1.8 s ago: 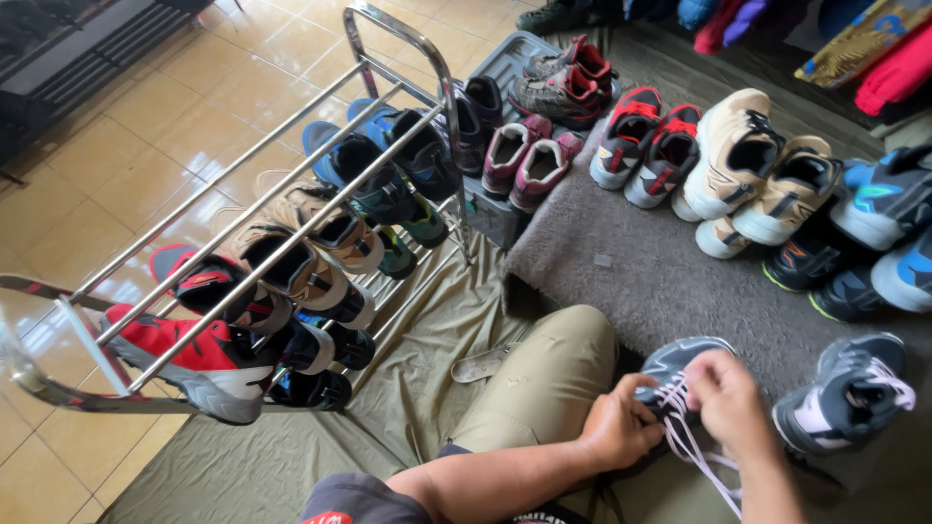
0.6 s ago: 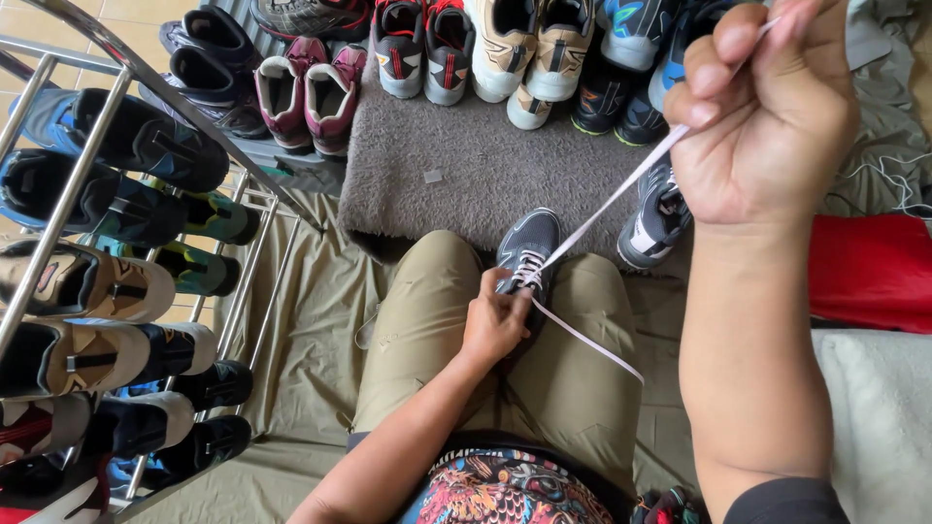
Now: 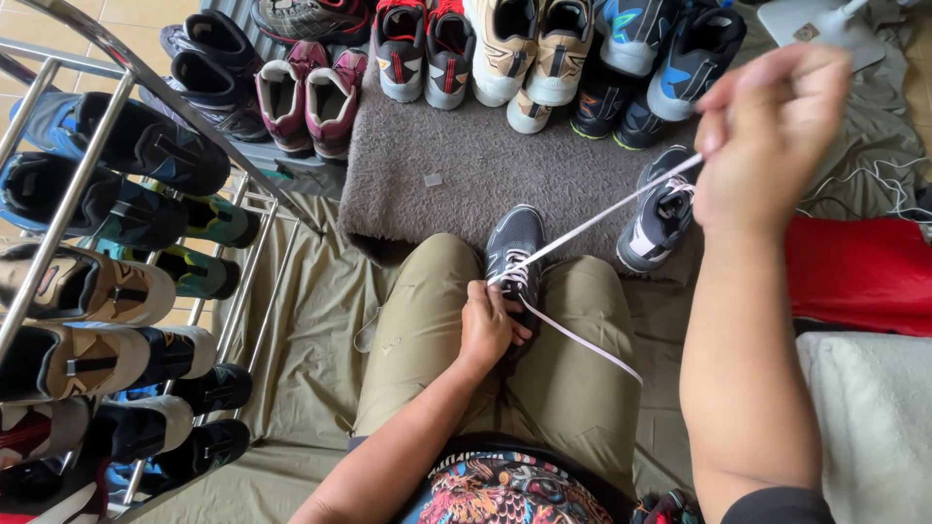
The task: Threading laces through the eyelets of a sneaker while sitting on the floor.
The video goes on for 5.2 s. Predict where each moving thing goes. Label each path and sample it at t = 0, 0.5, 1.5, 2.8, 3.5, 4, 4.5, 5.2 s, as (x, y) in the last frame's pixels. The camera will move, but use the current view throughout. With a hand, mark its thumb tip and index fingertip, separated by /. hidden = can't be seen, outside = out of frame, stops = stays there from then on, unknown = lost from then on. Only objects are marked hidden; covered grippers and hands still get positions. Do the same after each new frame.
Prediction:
dark gray sneaker: (513, 274) (512, 273) (522, 281) (517, 284) (516, 288) (516, 287) (521, 283) (504, 296)
pale pink shoelace: (532, 262) (521, 291) (538, 283) (523, 281) (477, 261) (482, 262) (517, 260) (496, 271)
left hand: (498, 284)/(497, 294) (488, 286)/(492, 290) (510, 287)/(506, 279) (502, 275)/(505, 270) (278, 212)/(291, 212) (391, 218)/(381, 204) (502, 298)/(516, 271) (502, 293)/(499, 277)
right hand: (739, 69)/(749, 77) (547, 327)/(546, 303) (555, 254)/(538, 244) (515, 278)/(524, 263) (512, 288)/(513, 263) (519, 297)/(527, 284) (533, 282)/(536, 276) (529, 291)/(518, 273)

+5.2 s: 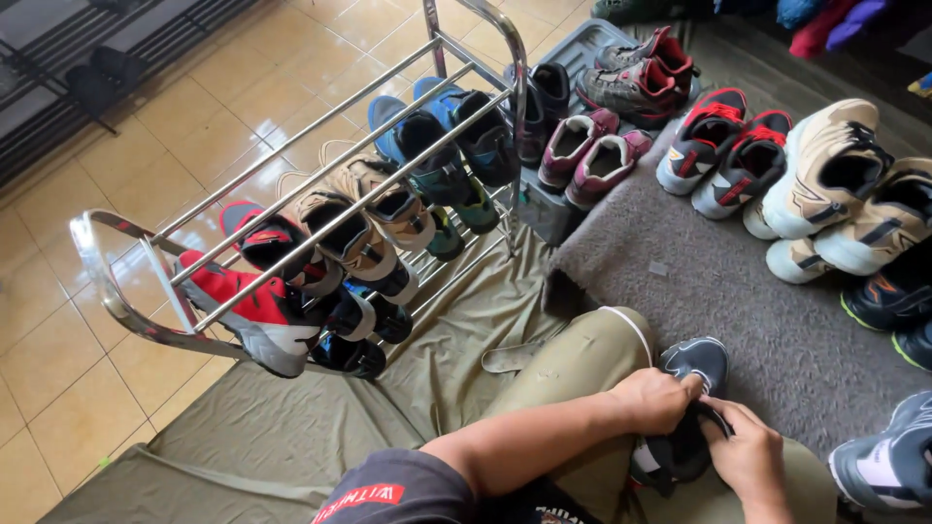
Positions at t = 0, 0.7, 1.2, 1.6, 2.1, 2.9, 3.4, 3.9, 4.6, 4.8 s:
dark gray sneaker: (684, 410) (687, 413) (680, 403) (698, 402) (729, 404) (701, 410) (707, 415) (703, 414) stops
pale pink shoelace: (684, 381) (687, 380) (703, 411) (717, 437) (766, 428) (679, 379) (682, 380) stops
left hand: (681, 406)/(686, 389) (691, 410)/(701, 392) (676, 398)/(684, 381) (683, 401)/(694, 388) (804, 454)/(834, 439) (723, 418)/(719, 420) (719, 423)/(706, 421) (715, 425)/(702, 423) (707, 429)/(697, 423) (704, 424)/(696, 422)
right hand: (708, 423)/(706, 398) (704, 424)/(716, 409) (789, 510)/(784, 501) outside (816, 461)/(821, 445) (710, 426)/(705, 422) (713, 430)/(710, 423) (717, 434)/(710, 423) (701, 441)/(711, 433) (711, 442)/(712, 430)

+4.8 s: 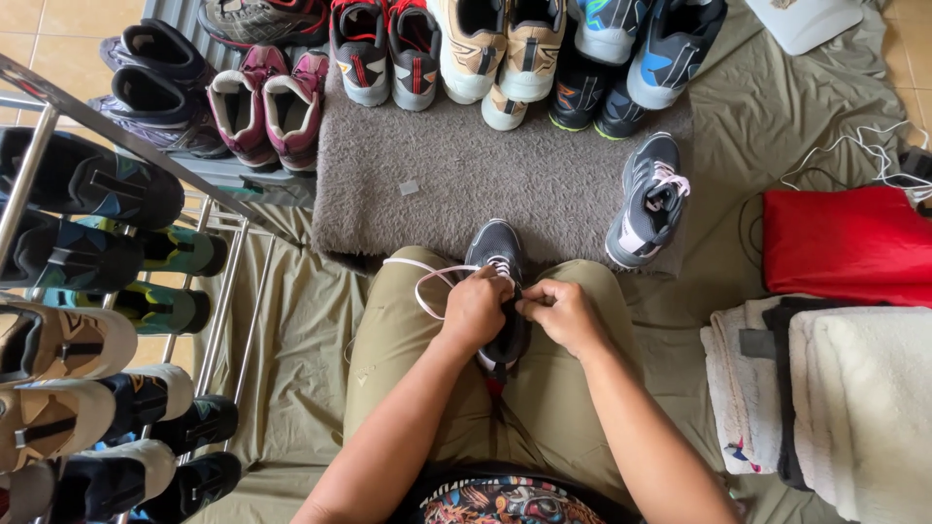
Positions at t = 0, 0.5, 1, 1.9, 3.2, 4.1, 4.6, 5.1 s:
pale pink shoelace: (481, 274) (483, 271) (525, 290) (502, 272) (507, 277) stops
left hand: (511, 298)/(505, 301) (514, 299)/(508, 288) (500, 316)/(493, 280) (490, 300)/(488, 287) (486, 297)/(486, 279) (489, 317)/(483, 288) stops
right hand: (523, 308)/(519, 297) (531, 280)/(529, 281) (777, 293)/(782, 298) (503, 318)/(518, 288) (518, 302)/(524, 275) (515, 316)/(507, 297) (500, 312)/(501, 309) (521, 304)/(527, 301)

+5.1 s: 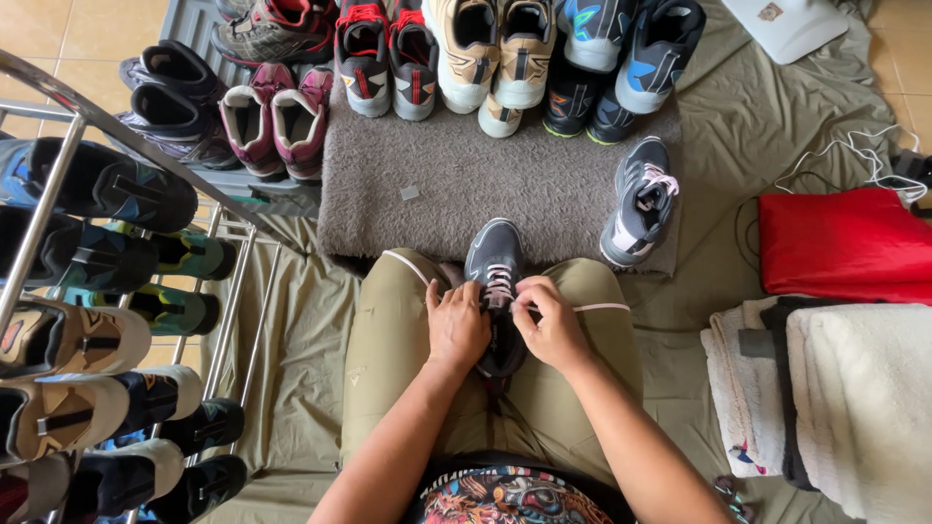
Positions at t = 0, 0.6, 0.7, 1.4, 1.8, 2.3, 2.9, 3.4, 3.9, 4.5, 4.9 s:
pale pink shoelace: (498, 285) (497, 282) (493, 277) (496, 275) (496, 277) (496, 272) (503, 274) (500, 272) (507, 270) stops
left hand: (486, 316)/(477, 289) (479, 312)/(495, 287) (479, 310)/(500, 290) (509, 295)/(501, 295) (487, 308)/(487, 285) (478, 301)/(476, 285) (493, 324)/(485, 287) (490, 304)/(482, 283) (492, 301)/(465, 312) (511, 295)/(490, 273) (514, 233)/(507, 246)
right hand: (516, 305)/(522, 302) (527, 312)/(532, 300) (525, 312)/(529, 300) (519, 304)/(525, 286) (519, 304)/(519, 294) (509, 308)/(513, 298) (515, 289)/(515, 292) (513, 298)/(524, 292) (511, 297)/(530, 294) (555, 262)/(545, 252) (540, 243)/(540, 234)

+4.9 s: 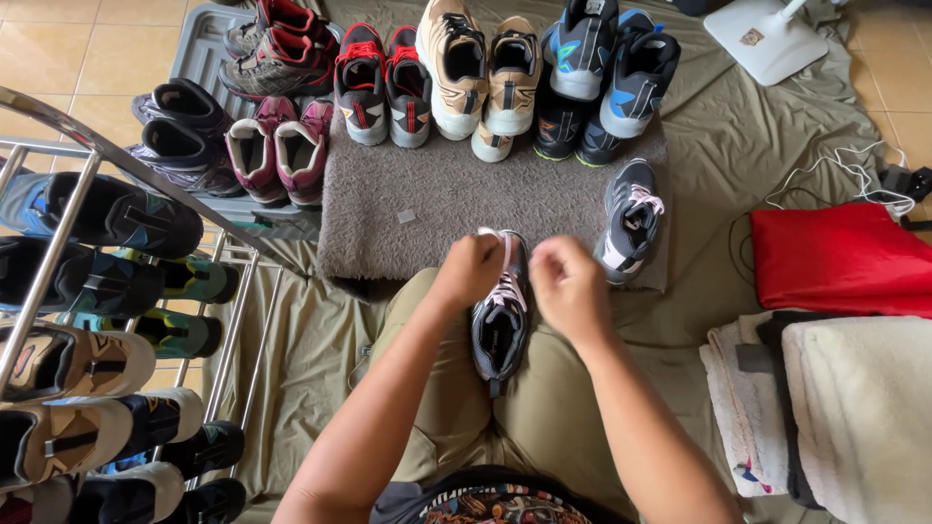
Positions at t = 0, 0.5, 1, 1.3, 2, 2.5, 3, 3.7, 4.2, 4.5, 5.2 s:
pale pink shoelace: (505, 287) (496, 295) (497, 292) (503, 289) (491, 285) (493, 304) (520, 282) (500, 297) (510, 300) (519, 306) (507, 296)
left hand: (508, 252)/(503, 266) (447, 284)/(456, 266) (466, 277)/(462, 255) (454, 260)/(460, 252) (502, 237)/(503, 261) (410, 276)/(393, 260) (516, 295)/(508, 302) (521, 279)/(515, 300) (454, 289)/(454, 284) (492, 318)/(495, 303) (492, 299)/(501, 301)
right hand: (532, 262)/(532, 252) (521, 294)/(526, 298) (521, 264)/(516, 266) (571, 242)/(561, 248) (495, 293)/(491, 282) (530, 375)/(538, 378) (601, 244)/(601, 212) (493, 307)/(504, 251) (654, 290)/(644, 290) (646, 333)/(646, 315) (527, 312)/(524, 311)

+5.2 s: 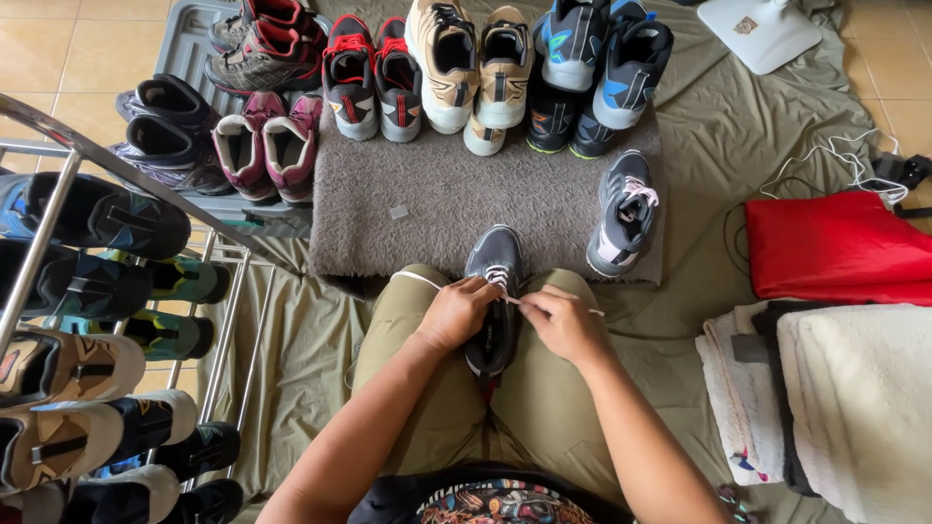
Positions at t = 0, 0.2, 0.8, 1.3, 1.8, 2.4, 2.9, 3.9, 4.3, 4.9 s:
pale pink shoelace: (502, 291) (506, 292) (486, 298) (495, 296) (490, 287) (490, 282) (489, 275) stops
left hand: (488, 295)/(497, 295) (484, 299)/(495, 294) (484, 301)/(487, 297) (485, 304)/(489, 296) (486, 305)/(489, 296) (488, 304)/(492, 297) (489, 307)/(490, 292) (479, 311)/(477, 300) (468, 314)/(465, 290) (469, 300)/(467, 278)
right hand: (523, 307)/(521, 306) (595, 322)/(594, 323) (516, 321)/(515, 321) (506, 348)/(500, 338) (494, 323)/(494, 313) (506, 314)/(508, 288) (500, 305)/(497, 287) (504, 300)/(505, 294) stops

